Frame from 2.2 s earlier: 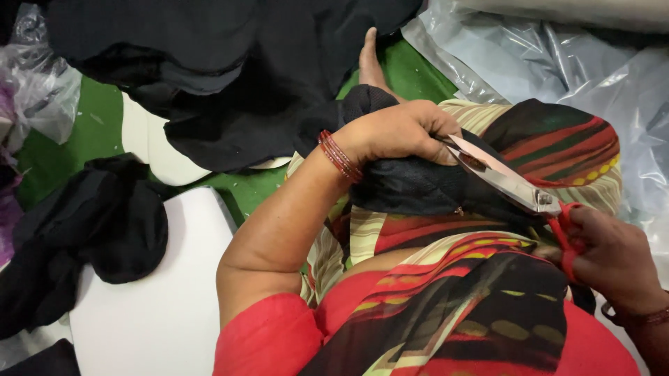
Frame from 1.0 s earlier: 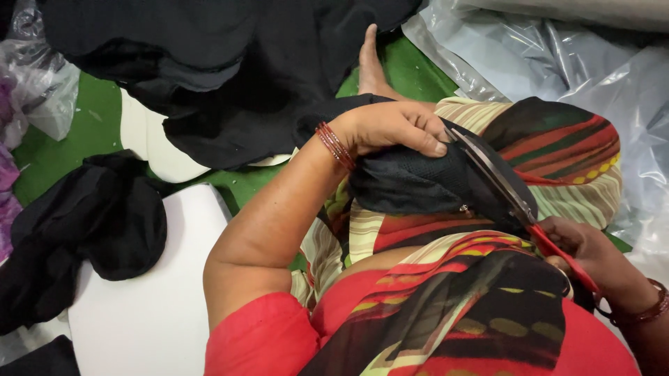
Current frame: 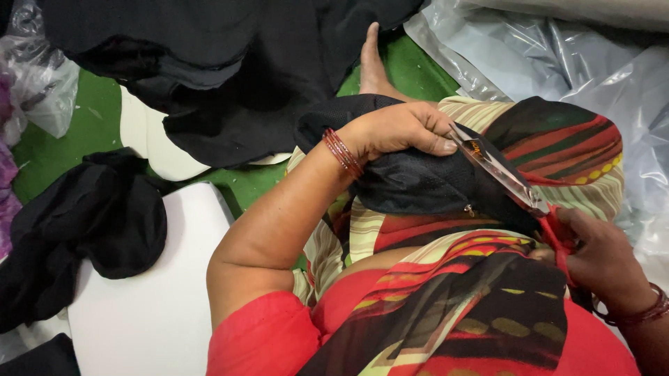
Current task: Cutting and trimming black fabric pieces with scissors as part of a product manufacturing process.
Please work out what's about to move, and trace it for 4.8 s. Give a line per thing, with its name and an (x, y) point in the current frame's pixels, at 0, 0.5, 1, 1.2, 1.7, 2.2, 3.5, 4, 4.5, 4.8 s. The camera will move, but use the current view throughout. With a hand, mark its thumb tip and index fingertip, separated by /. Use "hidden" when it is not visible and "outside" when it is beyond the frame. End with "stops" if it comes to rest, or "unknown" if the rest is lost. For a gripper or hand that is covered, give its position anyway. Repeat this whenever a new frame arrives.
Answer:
red-handled scissors: (526, 195) (530, 200) (543, 199) (543, 200) (539, 201) (536, 203) (533, 202) (525, 210) (531, 196) (518, 194)
left hand: (452, 150)/(451, 159) (456, 152)/(447, 159) (446, 151)/(448, 156) (448, 155)/(448, 160) (446, 159)/(447, 161) (445, 162)/(448, 162) (441, 161)/(445, 162) (443, 162)/(448, 162) (415, 160)/(422, 152) (406, 160)/(412, 154)
right hand: (530, 256)/(552, 218) (531, 254)/(554, 224) (551, 257)/(576, 218) (555, 263)/(580, 229) (556, 262)/(584, 227) (550, 263)/(579, 224) (549, 257)/(569, 227) (547, 251)/(555, 228) (544, 254)/(566, 221) (537, 249)/(555, 213)

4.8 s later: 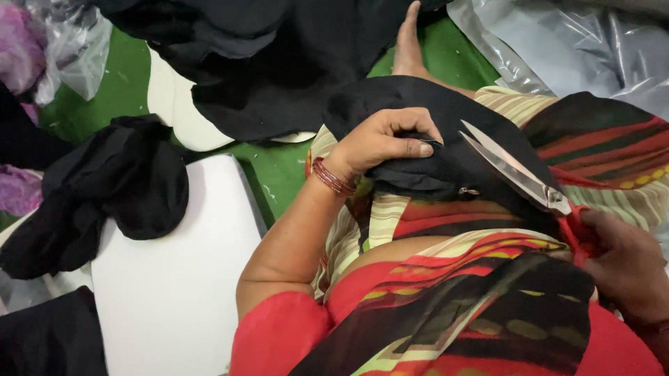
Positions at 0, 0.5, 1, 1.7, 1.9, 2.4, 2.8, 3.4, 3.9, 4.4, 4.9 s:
red-handled scissors: (542, 194) (538, 185) (541, 189) (567, 180) (552, 188) (540, 193) (540, 193) (586, 186) (571, 203) (572, 205) (577, 198)
black zippered fabric cover: (444, 164) (436, 168) (434, 174) (455, 161) (444, 165) (430, 171) (431, 172) (455, 167) (445, 178) (446, 178) (455, 167)
left hand: (428, 154)/(434, 148) (435, 152)/(448, 112) (442, 164)/(475, 90) (442, 153)/(467, 84) (438, 154)/(460, 97) (437, 160)/(463, 101) (438, 161)/(464, 103) (448, 154)/(474, 89) (462, 165)/(497, 99) (462, 167)/(499, 104) (449, 156)/(482, 98)
right hand: (560, 252)/(582, 216) (563, 242)/(586, 214) (563, 249)/(585, 220) (562, 243)/(594, 216) (560, 250)/(587, 223) (563, 250)/(586, 216) (586, 250)/(586, 221) (600, 247)/(624, 224) (608, 268)/(621, 247) (603, 262)/(610, 246) (577, 262)/(609, 239)

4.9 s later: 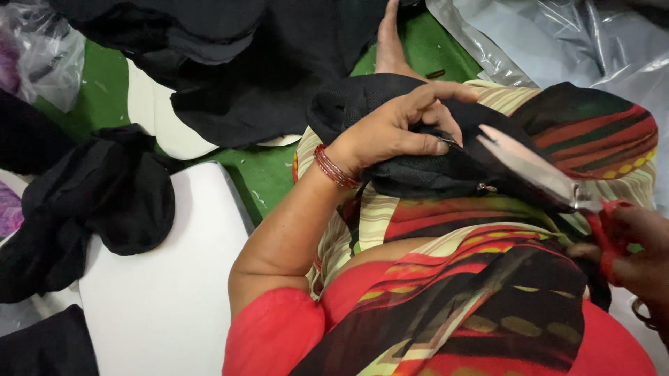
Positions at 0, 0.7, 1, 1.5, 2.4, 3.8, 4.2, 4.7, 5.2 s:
red-handled scissors: (571, 192) (610, 165) (632, 144) (485, 117) (542, 68) (474, 125) (533, 72) (543, 94) (576, 80)
black zippered fabric cover: (450, 164) (453, 138) (484, 121) (452, 117) (488, 118) (455, 134) (485, 127) (488, 131) (495, 147)
left hand: (443, 152)/(474, 95) (427, 119)/(441, 102) (438, 81)/(440, 70) (463, 165)/(464, 155) (475, 132)/(482, 124) (470, 165)/(464, 170) (467, 128)/(466, 133) (478, 125)/(473, 144) (490, 127)/(499, 147)
right hand: (573, 255)/(604, 232) (586, 227)/(604, 232) (567, 206)/(574, 198) (484, 175)/(491, 155) (503, 148)/(520, 129) (482, 179)/(499, 157) (501, 161)/(523, 142) (504, 159)/(530, 139) (519, 158)/(543, 136)

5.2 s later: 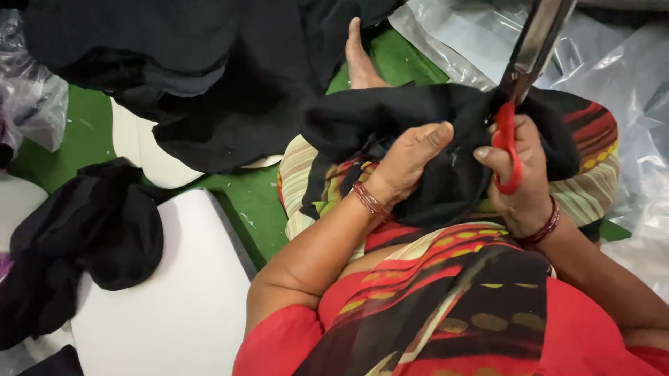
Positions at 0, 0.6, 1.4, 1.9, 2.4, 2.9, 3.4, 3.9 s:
red-handled scissors: (520, 78) (571, 149) (513, 48) (522, 2) (525, 50) (499, 69) (524, 69) (542, 60)
black zippered fabric cover: (455, 146) (453, 140) (452, 138) (437, 111) (443, 111) (458, 147) (460, 134) (455, 134)
left hand: (447, 128)/(458, 145) (455, 109)/(433, 131) (427, 105)/(442, 116) (391, 59)/(380, 19) (407, 64)/(379, 24) (452, 120)/(428, 140) (453, 163)/(450, 151) (450, 169)/(453, 165)
right hand: (478, 154)/(498, 132) (540, 218)/(563, 207) (488, 130)/(502, 103) (486, 87)/(512, 52) (484, 130)/(511, 100) (478, 139)/(498, 115) (494, 139)/(518, 120) (499, 130)/(525, 110)

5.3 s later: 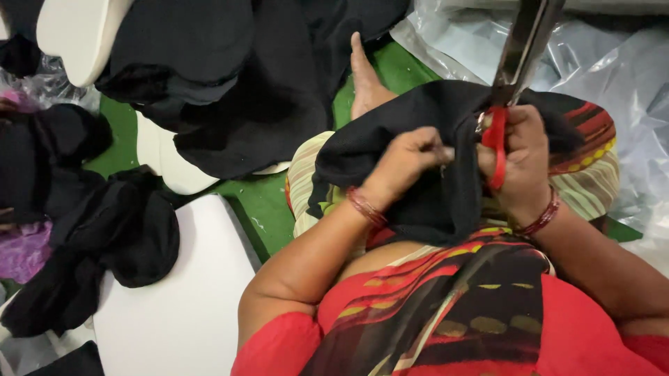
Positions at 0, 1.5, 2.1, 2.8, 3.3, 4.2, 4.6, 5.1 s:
red-handled scissors: (510, 78) (421, 120) (449, 122) (473, 100) (510, 87) (536, 79) (554, 85) (539, 81)
black zippered fabric cover: (444, 136) (450, 125) (432, 143) (438, 144) (457, 122) (462, 150) stops
left hand: (443, 152)/(437, 153) (422, 140)/(440, 132) (429, 160)/(441, 150) (429, 156)/(432, 168) (447, 127)/(441, 150) (452, 127)/(444, 150) (448, 125)/(451, 146) (457, 144)/(477, 141)
right hand: (481, 146)/(501, 123) (433, 180)/(447, 157) (446, 184)/(454, 160) (465, 165)/(473, 146) (480, 164)/(497, 144) (499, 158)/(522, 133) (502, 170)/(530, 140) (498, 161)/(523, 129)

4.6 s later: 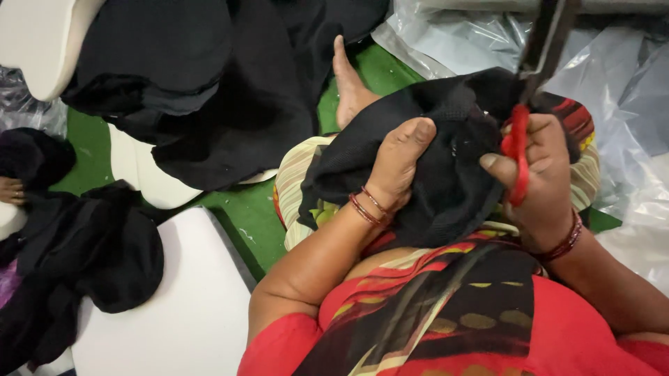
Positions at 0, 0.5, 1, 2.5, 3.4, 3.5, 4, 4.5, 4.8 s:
red-handled scissors: (531, 81) (516, 78) (486, 79) (533, 87) (486, 99) (489, 111) (470, 153) (460, 165) (457, 166)
black zippered fabric cover: (450, 146) (448, 151) (451, 149) (444, 153) (423, 164) (419, 163) (421, 150) (412, 134) (412, 135)
left hand: (432, 122)/(436, 142) (442, 140)/(461, 137) (457, 165)/(462, 144) (443, 134)/(448, 124) (433, 141)/(443, 138) (425, 135)/(434, 134) (419, 128)/(426, 115) (408, 122)/(403, 114) (408, 123)/(400, 115)
right hand: (485, 164)/(510, 135) (481, 156)/(504, 124) (474, 160)/(469, 126) (493, 164)/(515, 136) (469, 170)/(488, 145) (479, 186)/(497, 158) (479, 220)/(491, 199) (474, 225)/(483, 207) (471, 224)/(480, 206)

